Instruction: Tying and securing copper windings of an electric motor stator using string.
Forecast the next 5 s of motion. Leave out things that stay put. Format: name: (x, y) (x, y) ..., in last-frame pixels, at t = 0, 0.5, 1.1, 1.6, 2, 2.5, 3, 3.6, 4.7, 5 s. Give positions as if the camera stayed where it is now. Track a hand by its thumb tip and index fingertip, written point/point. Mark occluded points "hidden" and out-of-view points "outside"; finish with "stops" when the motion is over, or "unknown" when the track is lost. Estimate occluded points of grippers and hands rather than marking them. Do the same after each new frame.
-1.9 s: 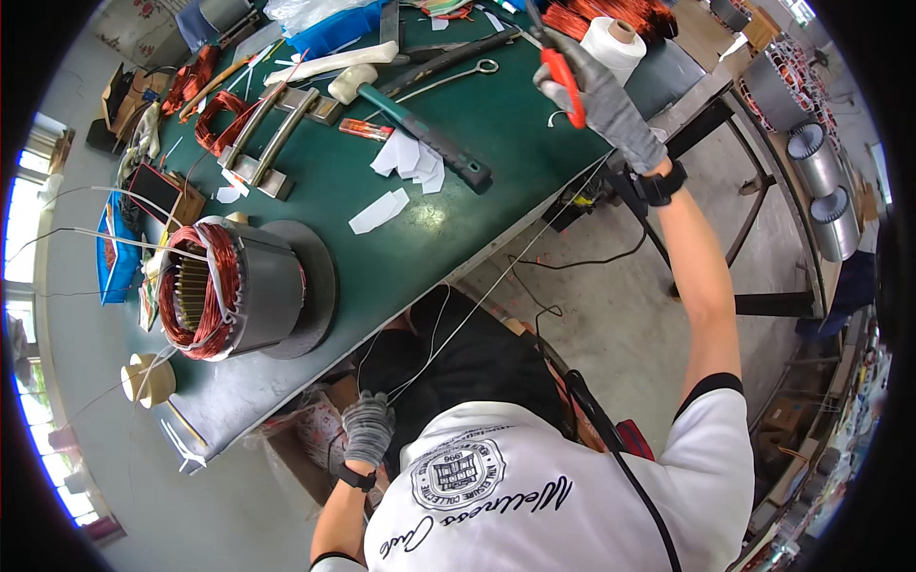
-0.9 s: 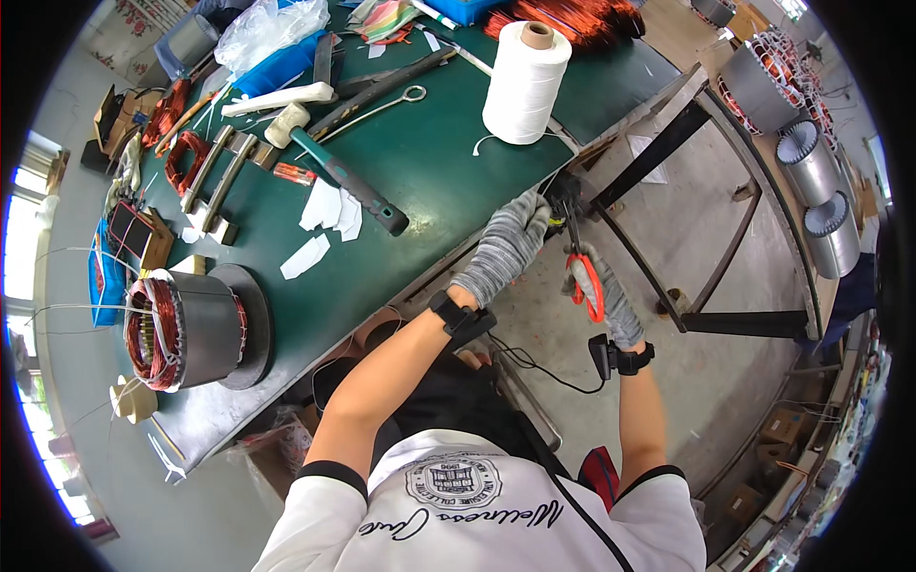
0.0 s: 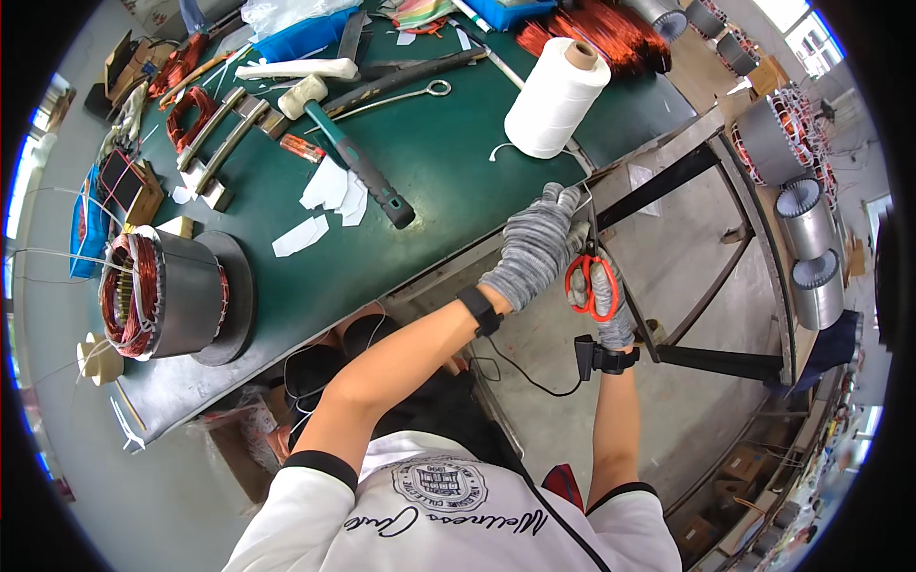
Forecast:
red-handled scissors: (591, 263) (596, 235) (600, 251) (596, 258) (595, 233) (617, 235) (434, 120) stops
length of white string: (582, 202) (591, 181) (585, 177) (587, 177) (589, 187) (333, 374) (278, 393) (287, 386) (465, 322) (466, 299)
thin metal lacing needle: hidden hidden hidden hidden hidden hidden (388, 243) hidden (529, 255) (561, 198)
left hand: (576, 224)/(571, 190) (591, 191)/(589, 187) (582, 183)/(588, 181) (580, 187)/(586, 186) (583, 194)/(594, 194) (597, 207)/(595, 199) (391, 261)/(389, 249) (377, 250)/(360, 223) (430, 267)/(425, 219) (421, 266)/(422, 220)
right hand: (597, 266)/(579, 249) (619, 240)/(580, 234) (620, 252)/(581, 241) (620, 258)/(577, 248) (607, 230)/(575, 241) (628, 233)/(609, 240) (473, 191)/(467, 150) (392, 220)/(394, 220) (530, 265)/(528, 261) (553, 203)/(564, 194)

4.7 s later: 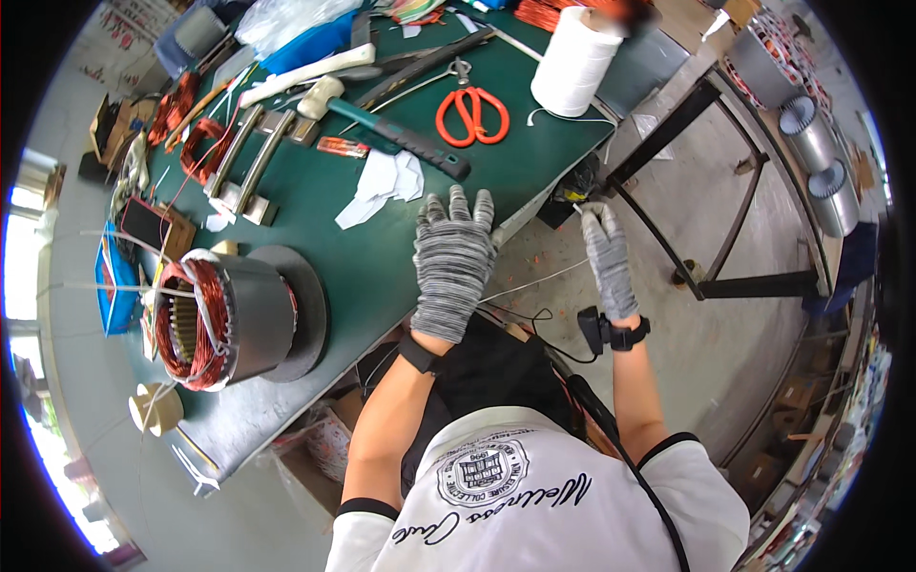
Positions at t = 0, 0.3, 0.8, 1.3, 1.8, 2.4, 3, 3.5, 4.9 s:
length of white string: (532, 283) (528, 263) (537, 244) (384, 405) (355, 384) (360, 369) (368, 366) (365, 369) (346, 438)
thin metal lacing needle: (578, 209) (595, 152) (595, 155) (502, 276) (351, 364) (362, 360) (373, 356) hidden hidden
left hand: (493, 235)/(480, 191) (483, 236)/(476, 193) (496, 232)/(482, 193) (463, 305)/(460, 280) (333, 401)/(354, 381) (362, 389)/(357, 370) (370, 386)/(359, 366) (365, 387)/(372, 368) (312, 422)/(294, 385)
right hand: (582, 217)/(578, 215) (588, 158)/(596, 148) (589, 159)/(592, 156) (490, 291)/(490, 278) (357, 366)/(354, 361) (365, 365)/(357, 357) (376, 362)/(368, 354) (375, 364)/(363, 354) (385, 406)/(331, 332)

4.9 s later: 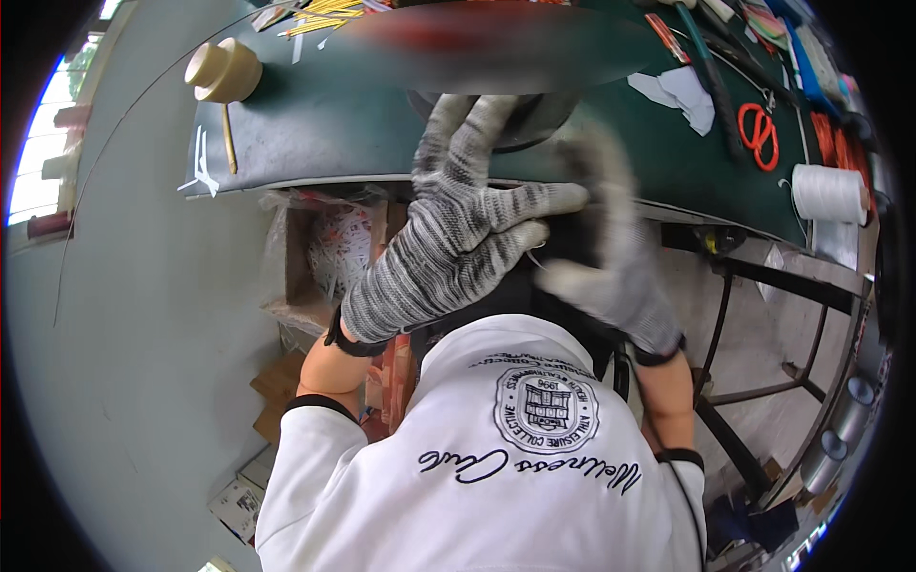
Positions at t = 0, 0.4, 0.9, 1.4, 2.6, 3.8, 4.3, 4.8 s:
length of white string: (535, 256) (482, 236) (528, 253) (596, 165) (587, 144) (546, 207) (563, 213) (563, 223)
left hand: (516, 206)/(527, 151) (202, 217)/(208, 192) (164, 216)/(170, 204) (582, 239)/(584, 232) (510, 170)/(545, 183) (537, 217)/(539, 205) (557, 225)/(559, 204) (535, 230)/(540, 225)
right hand: (570, 257)/(597, 147) (690, 259)/(686, 252) (775, 273)/(776, 269) (674, 181)/(657, 165) (551, 217)/(547, 194) (561, 210)/(557, 207) (577, 214)/(571, 211) (567, 224)/(589, 205)

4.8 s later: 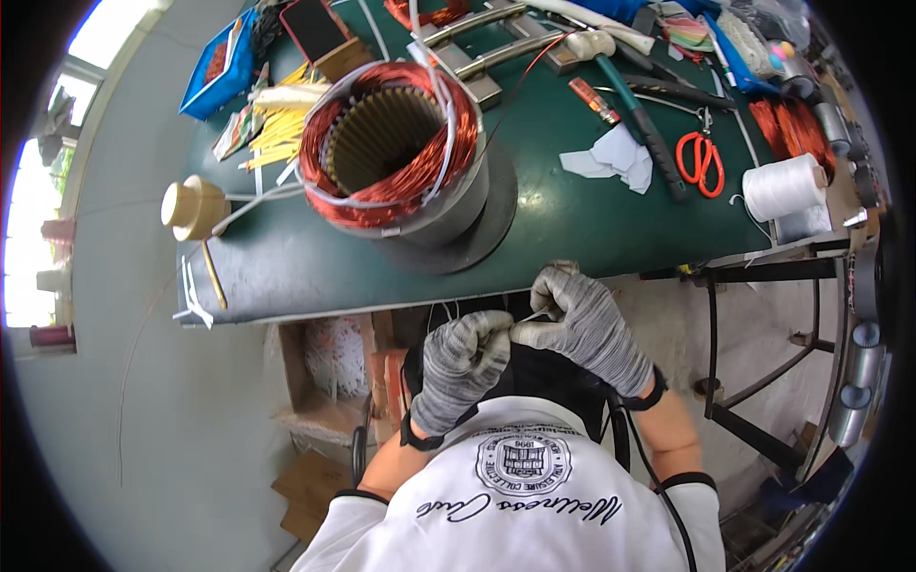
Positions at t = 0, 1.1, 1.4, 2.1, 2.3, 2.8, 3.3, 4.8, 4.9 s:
length of white string: (524, 320) (504, 326) (469, 345) (402, 381) (402, 382) (377, 364) (381, 359) stops
orange lighter: (594, 100) (545, 232) (543, 237) (389, 324) (386, 331) (397, 354) (404, 349) (409, 343) (410, 342)
left hand: (501, 332)/(504, 327) (459, 305)/(464, 298) (413, 327)/(420, 317) (377, 376)/(379, 358) (375, 379)/(380, 366) (378, 376)/(366, 365) (382, 373)/(369, 361) (382, 369)/(377, 358) (382, 369)/(377, 358)
right hand: (528, 321)/(545, 298) (566, 212)/(543, 183) (556, 244)/(545, 222) (386, 348)/(383, 343) (383, 357)/(380, 354) (375, 339)/(412, 370) (382, 331)/(411, 368) stops

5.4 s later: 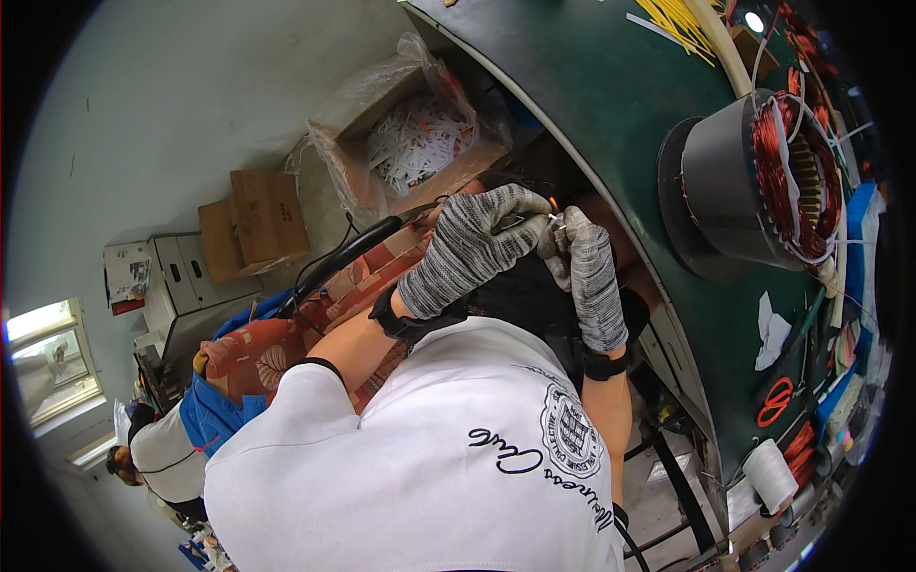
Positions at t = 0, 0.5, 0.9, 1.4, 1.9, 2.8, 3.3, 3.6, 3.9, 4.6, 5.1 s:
length of white string: (551, 219) (565, 265) (609, 283) (713, 326) (640, 355) (680, 251) (756, 350) (771, 349) (755, 326) (711, 321) (700, 309)
orange lighter: (560, 233) (585, 231) (662, 280) (801, 281) stops
thin metal lacing needle: hidden hidden hidden hidden (717, 371) (599, 234) (813, 250) (837, 262) (769, 216) (752, 271) (732, 229)
left hand: (535, 226)/(540, 211) (557, 236)/(564, 226) (602, 249)/(605, 245) (701, 300)/(713, 298) (617, 116)/(621, 122) (695, 145)/(711, 132) (736, 176)/(784, 167) (726, 175)/(769, 168) (737, 198)/(772, 178) (755, 217)/(774, 190) (751, 216)/(769, 184)
right hand: (573, 205)/(545, 251) (611, 224)/(584, 237) (696, 285)/(680, 270) (623, 327)/(654, 311) (709, 408)/(699, 408) (665, 292)/(676, 279) (817, 300)/(794, 280) (836, 314)/(819, 291) (798, 285)/(769, 273) (750, 315)/(734, 317) (731, 250)/(736, 254)

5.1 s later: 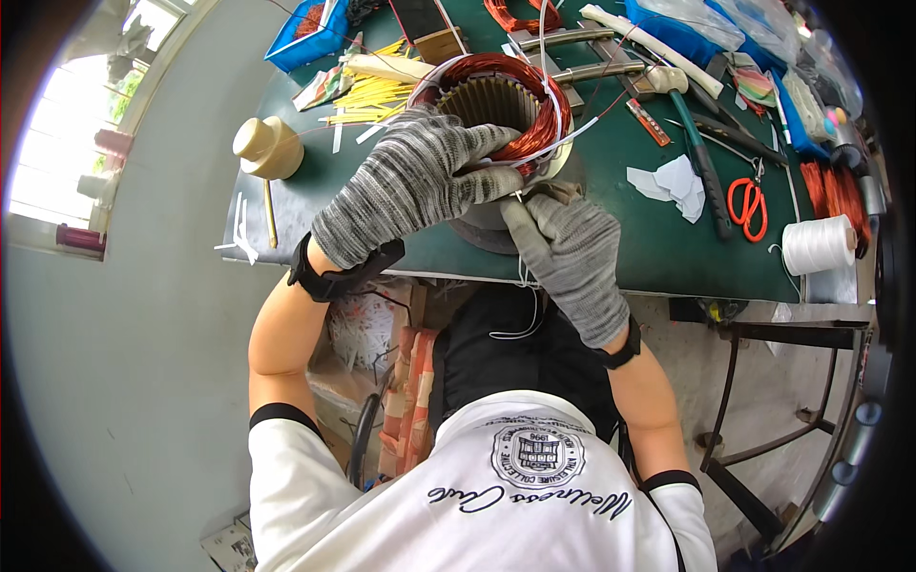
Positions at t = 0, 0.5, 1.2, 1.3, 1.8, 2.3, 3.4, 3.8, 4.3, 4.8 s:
length of white string: (528, 283) (501, 272) (620, 241) (591, 254) (506, 263) (609, 225) (583, 230) (544, 211) (530, 186) (552, 201)
thin metal lacing needle: (518, 196) (490, 107) hidden hidden hidden hidden hidden hidden hidden hidden
left hand: (496, 184)/(492, 142) (505, 176)/(474, 69) (524, 181)/(513, 142) (518, 183)/(505, 142) (512, 174)/(477, 171) (498, 211)/(515, 197) (505, 224)/(524, 191) (518, 235)/(530, 216) (523, 234)/(527, 215) (529, 234)/(531, 211)
right hand: (519, 216)/(527, 211) (550, 165)/(556, 158) (754, 383)/(758, 372) (754, 354)/(757, 342) (538, 199)/(555, 170) (666, 286)/(668, 284) (712, 370)/(712, 364) (561, 265)/(548, 249) (540, 213)/(542, 188) (556, 232)/(561, 214)

